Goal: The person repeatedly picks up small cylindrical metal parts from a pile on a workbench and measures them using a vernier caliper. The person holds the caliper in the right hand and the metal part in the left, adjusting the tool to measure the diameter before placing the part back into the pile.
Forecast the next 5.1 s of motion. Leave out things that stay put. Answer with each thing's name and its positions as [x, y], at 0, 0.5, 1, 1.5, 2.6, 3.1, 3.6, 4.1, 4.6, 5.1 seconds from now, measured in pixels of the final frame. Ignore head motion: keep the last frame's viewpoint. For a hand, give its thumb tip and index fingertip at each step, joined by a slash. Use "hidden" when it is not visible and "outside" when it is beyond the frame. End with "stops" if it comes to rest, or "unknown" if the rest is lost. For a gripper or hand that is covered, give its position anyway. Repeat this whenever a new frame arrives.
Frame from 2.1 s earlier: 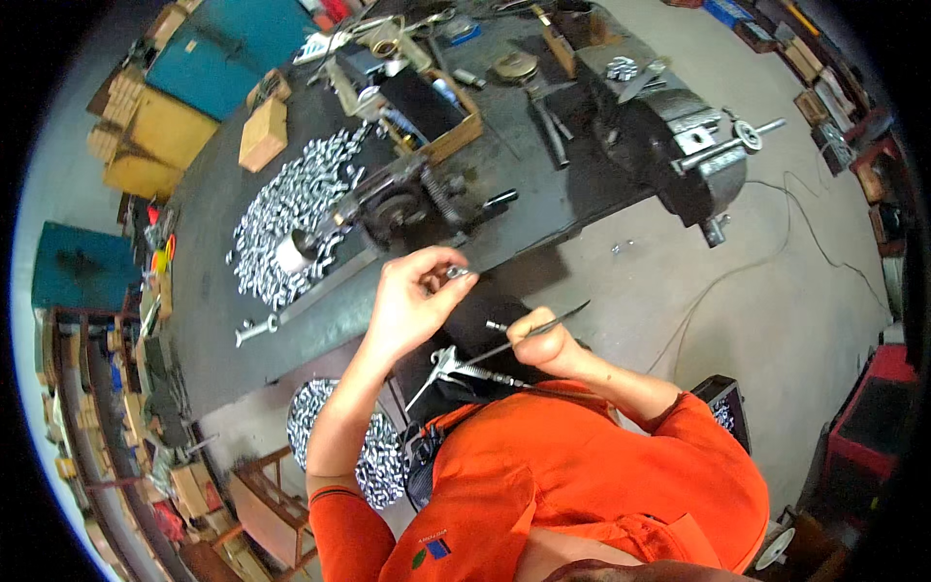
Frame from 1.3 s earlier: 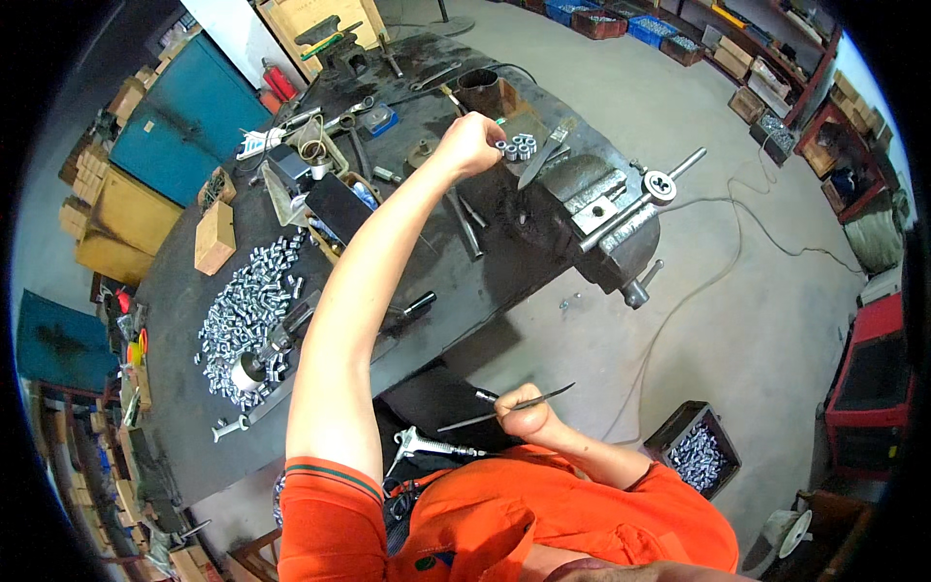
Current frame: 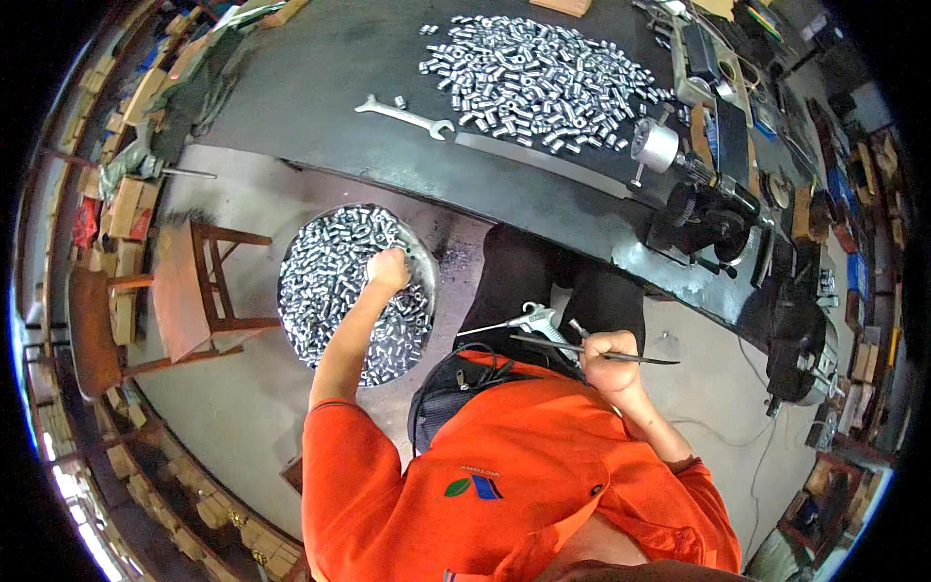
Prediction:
slim dark metal file: [596, 351] [566, 335] [570, 343] [564, 344] [603, 326] [605, 349] [590, 351] [582, 357] [562, 351] [553, 344]
small steel plug gauge: [579, 329] [561, 321] [539, 313] [541, 318] [595, 311] [597, 324] [576, 326] [555, 322] [535, 319] [532, 320]
small cylindrical metal part: hidden [477, 290] [511, 299] [529, 307] [516, 249] hidden hidden hidden hidden hidden
small cylindrical metal part: hidden hidden hidden hidden hidden hidden hidden [417, 265] [506, 303] [526, 309]
left hand: [404, 269]/[398, 264] [474, 296]/[478, 281] [501, 281]/[518, 297] [532, 318]/[539, 305] [517, 255]/[522, 241] [457, 140]/[457, 123] [403, 279]/[398, 272] [419, 270]/[420, 261] [497, 287]/[512, 298] [531, 313]/[536, 303]
right hand: [585, 361]/[598, 367] [552, 348]/[574, 345] [550, 352]/[569, 348] [546, 352]/[568, 350] [586, 352]/[614, 352] [591, 363]/[611, 365] [578, 367]/[597, 366] [569, 363]/[589, 364] [543, 360]/[565, 353] [539, 356]/[553, 353]

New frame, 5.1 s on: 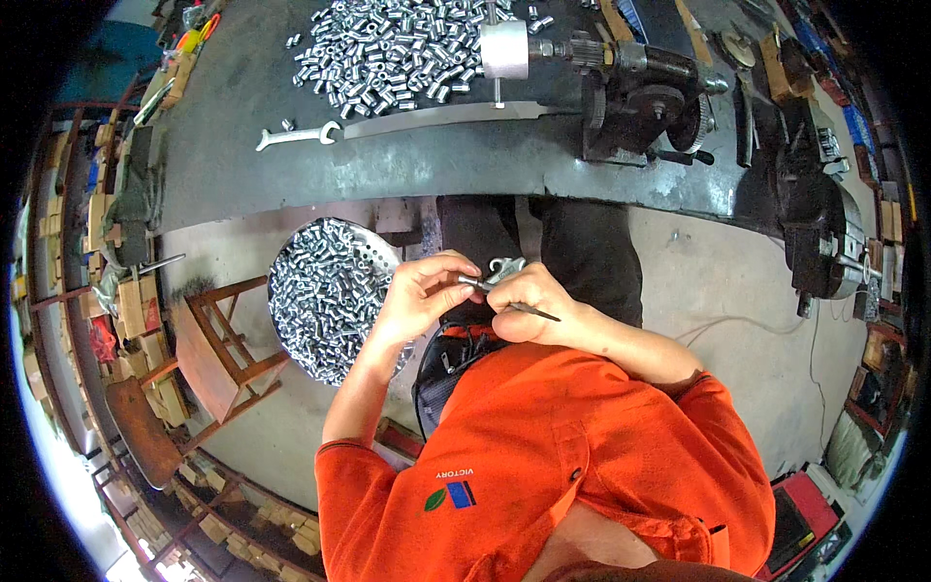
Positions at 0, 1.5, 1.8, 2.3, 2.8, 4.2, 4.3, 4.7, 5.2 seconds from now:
slim dark metal file: [514, 304] [555, 302] [548, 306] [554, 307] [532, 314] [527, 302] [544, 300] [533, 303] [555, 287]
small steel plug gauge: [483, 287] hidden hidden hidden hidden hidden hidden hidden [535, 261]
small cylindrical metal part: hidden hidden hidden hidden [355, 273] [450, 270] [435, 262] [444, 266] [396, 104]
left hand: [473, 282]/[477, 269] [320, 122]/[308, 103] [365, 271]/[362, 258] [373, 260]/[364, 258] [356, 268]/[346, 272] [457, 280]/[458, 265] [438, 266]/[438, 251] [447, 275]/[447, 261] [406, 116]/[397, 103]
right hand: [501, 322]/[517, 314] [543, 321]/[569, 315] [533, 318]/[561, 312] [534, 315]/[565, 313] [521, 332]/[552, 320] [515, 326]/[539, 311] [527, 318]/[555, 307] [513, 327]/[544, 313] [544, 309]/[577, 303]

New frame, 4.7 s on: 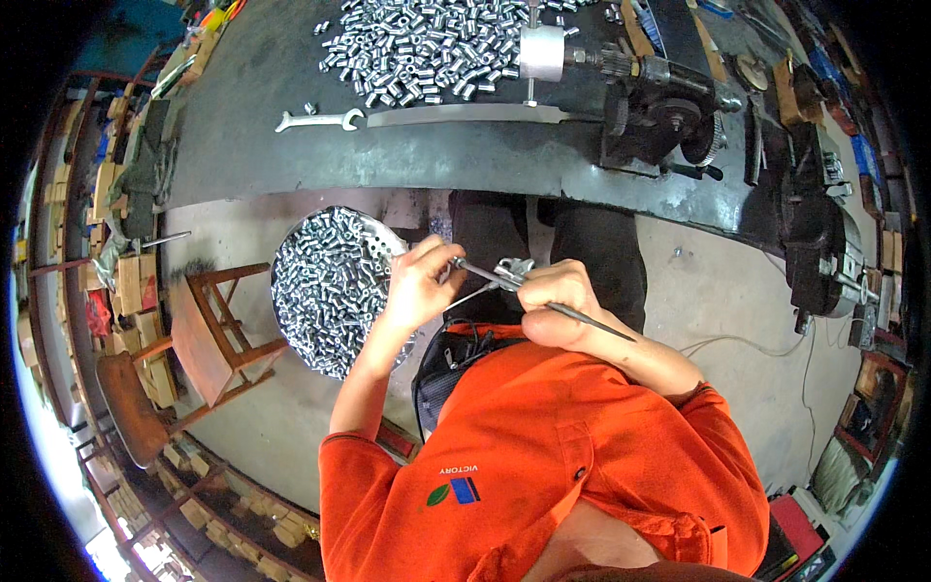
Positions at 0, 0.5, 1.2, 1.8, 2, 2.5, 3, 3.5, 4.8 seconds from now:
slim dark metal file: [544, 300] [567, 285] [553, 305] [543, 308] [526, 303] [524, 299] [534, 292] [538, 294] [568, 294]
small steel plug gauge: hidden [550, 258] hidden hidden hidden [494, 287] [503, 282] [506, 284] [556, 270]
small cylindrical metal part: [455, 260] [422, 98] hidden hidden hidden hidden hidden hidden hidden
small cylindrical metal part: hidden hidden hidden [408, 255] [447, 267] [481, 283] [490, 278] [494, 270] hidden
left hand: [457, 269]/[459, 255] [431, 110]/[423, 97] [384, 262]/[376, 257] [414, 260]/[413, 250] [456, 276]/[453, 264] [478, 290]/[483, 275] [491, 287]/[494, 268] [493, 272]/[499, 264] [389, 40]/[375, 18]
right hand: [523, 321]/[554, 310] [555, 306]/[588, 301] [541, 324]/[568, 317] [529, 327]/[555, 319] [519, 321]/[540, 316] [512, 321]/[528, 317] [521, 312]/[541, 305] [525, 312]/[543, 305] [556, 310]/[583, 311]

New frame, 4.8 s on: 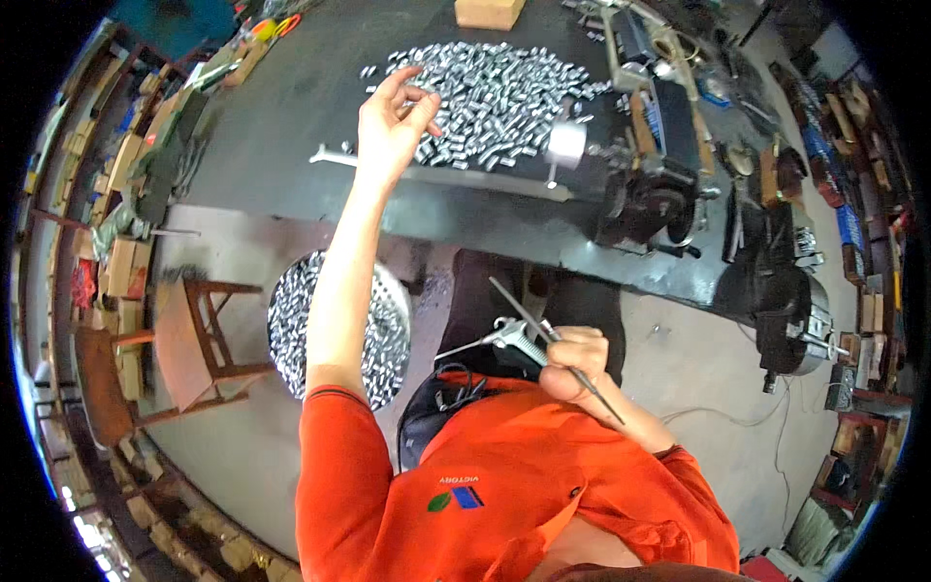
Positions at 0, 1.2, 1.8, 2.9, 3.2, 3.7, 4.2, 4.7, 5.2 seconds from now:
slim dark metal file: [557, 351] [540, 363] [527, 367] [549, 364] [545, 365] [568, 341] [549, 358] [543, 361] [541, 363]
small cylindrical metal part: hidden hidden [460, 326] [451, 307] [460, 316] [468, 199] hidden hidden hidden
left hand: [435, 105]/[424, 80] [371, 290]/[363, 288] [442, 315]/[466, 324] [452, 313]/[454, 301] [461, 323]/[465, 311] [470, 207]/[468, 189] [337, 247]/[335, 234] [366, 279]/[359, 277] [362, 281]/[359, 281]
right hand: [545, 363]/[569, 365] [531, 373]/[550, 374] [509, 377]/[531, 371] [537, 380]/[563, 373] [527, 381]/[553, 373] [553, 359]/[583, 358] [534, 375]/[561, 371] [529, 374]/[553, 373] [532, 375]/[550, 374]

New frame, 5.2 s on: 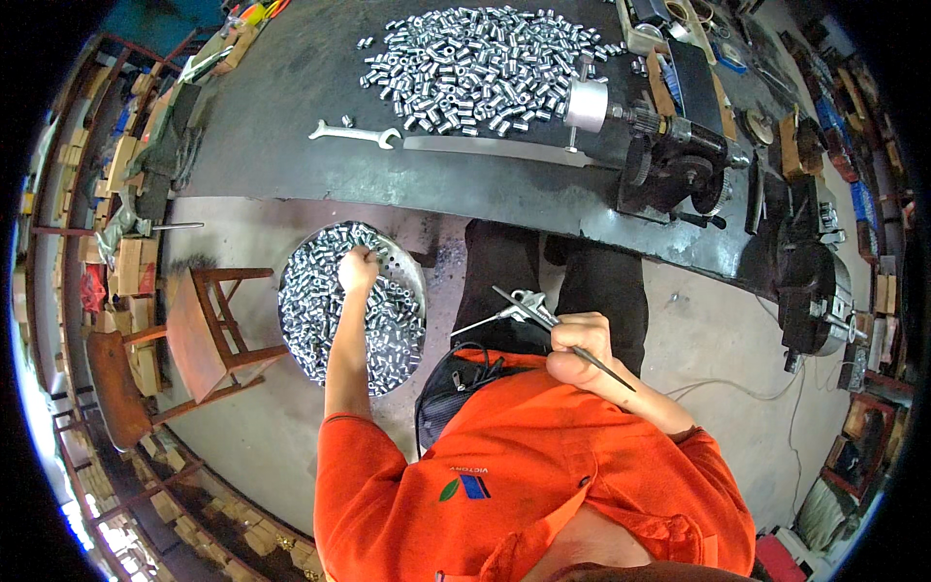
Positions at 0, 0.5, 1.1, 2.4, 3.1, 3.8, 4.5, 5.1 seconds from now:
slim dark metal file: [564, 338] [552, 340] [538, 338] [567, 334] [577, 330] [563, 338] [555, 337] [538, 344]
small steel plug gauge: hidden hidden [504, 310] hidden [562, 303] hidden hidden [512, 320]
small cylindrical metal part: hidden [414, 273] [485, 299] [480, 286] hidden hidden hidden hidden
small cylindrical metal part: hidden hidden hidden hidden hidden hidden [415, 267] [500, 313]
left hand: [375, 254]/[372, 255] [400, 282]/[409, 265] [475, 284]/[491, 294] [481, 293]/[484, 280] [470, 71]/[461, 49] [379, 261]/[367, 260] [411, 272]/[413, 262] [493, 310]/[502, 306]
right hand: [555, 350]/[574, 350] [542, 352]/[563, 350] [517, 352]/[537, 341] [542, 350]/[570, 341] [563, 347]/[593, 344] [551, 353]/[575, 350] [542, 352]/[565, 348] [523, 357]/[544, 349]

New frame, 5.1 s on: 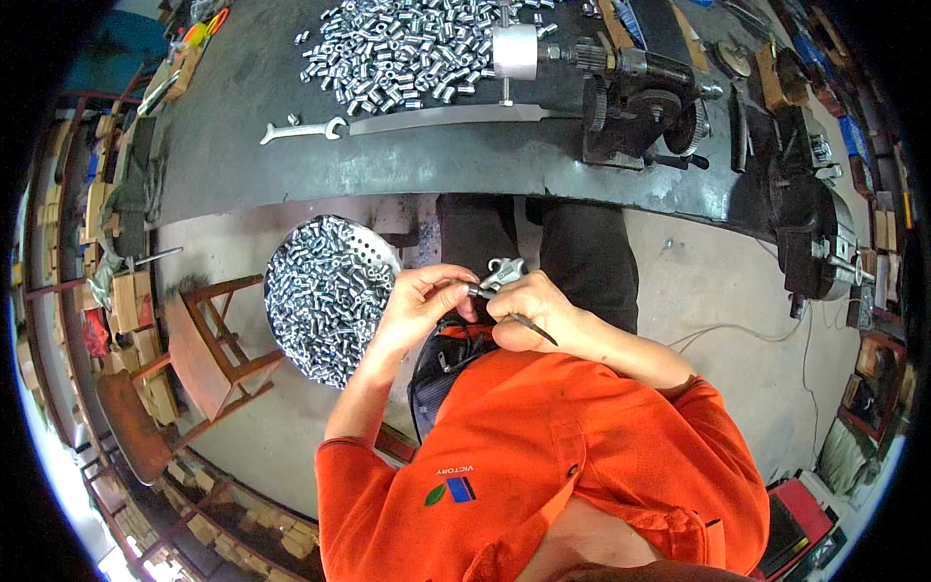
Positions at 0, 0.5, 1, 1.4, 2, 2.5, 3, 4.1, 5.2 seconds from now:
slim dark metal file: [515, 316] [540, 302] [526, 306] [555, 292] [533, 310] [533, 311] [524, 312] [531, 310] [560, 294]
small steel plug gauge: [484, 294] [502, 285] [523, 275] [541, 266] hidden hidden hidden [497, 289] [547, 267]
small cylindrical metal part: [471, 288] [448, 265] [461, 268] [429, 127] hidden hidden hidden hidden hidden
small cylindrical metal part: hidden hidden hidden hidden hidden hidden [396, 253] [480, 279] [434, 171]
left hand: [463, 287]/[474, 280] [456, 276]/[456, 261] [460, 277]/[462, 261] [431, 133]/[426, 115] [343, 251]/[337, 233] [356, 241]/[350, 230] [385, 256]/[392, 247] [483, 293]/[488, 273] [439, 176]/[438, 158]
right hand: [501, 331]/[522, 320] [527, 322]/[553, 313] [504, 323]/[531, 311] [539, 315]/[575, 309] [521, 333]/[553, 323] [527, 329]/[551, 324] [515, 328]/[537, 323] [512, 322]/[536, 315] [542, 318]/[579, 312]

